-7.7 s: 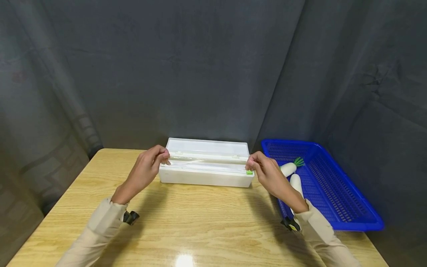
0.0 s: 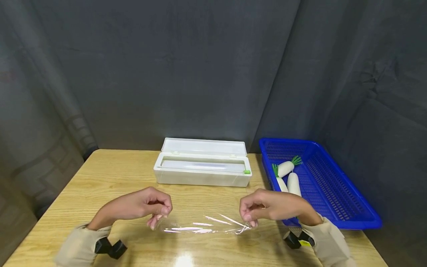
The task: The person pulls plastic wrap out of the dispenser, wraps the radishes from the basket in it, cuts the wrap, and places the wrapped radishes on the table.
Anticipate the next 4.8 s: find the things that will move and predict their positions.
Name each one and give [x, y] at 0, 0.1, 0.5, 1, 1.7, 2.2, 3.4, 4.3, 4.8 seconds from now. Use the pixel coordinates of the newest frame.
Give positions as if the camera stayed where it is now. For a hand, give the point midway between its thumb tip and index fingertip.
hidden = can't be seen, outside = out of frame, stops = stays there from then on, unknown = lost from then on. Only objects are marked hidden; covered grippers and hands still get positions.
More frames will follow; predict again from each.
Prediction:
clear plastic wrap sheet: [204, 204] [203, 206] [202, 208] stops
left hand: [165, 218] [166, 222] [169, 229] [171, 236] [169, 241] [171, 244] [175, 239] [175, 232] [175, 229]
right hand: [250, 224] [249, 225] [245, 232] [242, 238] [238, 246] [235, 248] [245, 211] [280, 181] [294, 186]

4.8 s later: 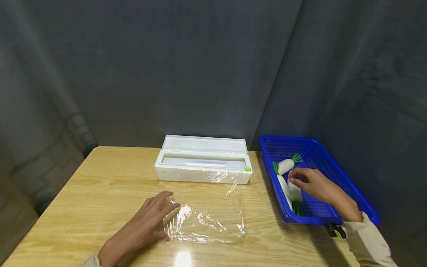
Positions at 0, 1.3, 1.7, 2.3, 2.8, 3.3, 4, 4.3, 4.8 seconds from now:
left hand: [176, 226] [169, 196] [167, 188] [164, 180] [164, 175] [168, 178] [179, 178] [183, 180] [190, 184]
right hand: [294, 183] [300, 192] [303, 193] unknown

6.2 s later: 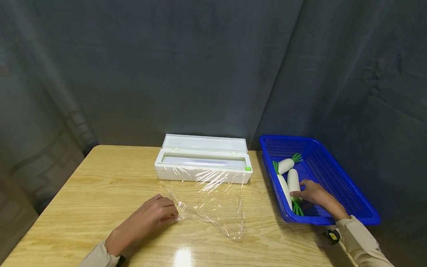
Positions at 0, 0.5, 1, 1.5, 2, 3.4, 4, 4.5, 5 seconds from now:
clear plastic wrap sheet: [207, 201] [203, 206] [202, 206] [201, 207] [200, 207] [200, 206] [197, 206] stops
large white radish with green leaves: [294, 185] [295, 184] [298, 179] [300, 174] [293, 168] [264, 171] [244, 178] [224, 186] [210, 194]
left hand: [177, 222] [171, 236] [165, 242] stops

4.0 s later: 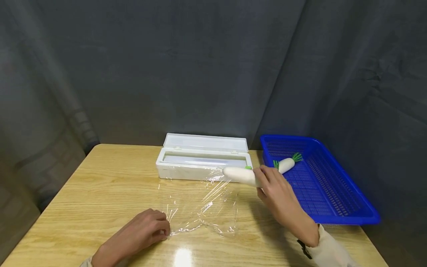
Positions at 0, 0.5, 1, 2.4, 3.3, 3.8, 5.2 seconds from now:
clear plastic wrap sheet: [200, 203] [200, 203] [199, 204] [198, 193] [198, 195] [199, 194] [201, 191]
large white radish with green leaves: [246, 177] [225, 185] [211, 193] [198, 205] stops
left hand: [168, 241] [167, 239] [167, 241] [165, 238] [165, 237] [164, 230] [163, 202]
right hand: [261, 181] [240, 188] [223, 195] [211, 209] [227, 226] [235, 223] [233, 198]

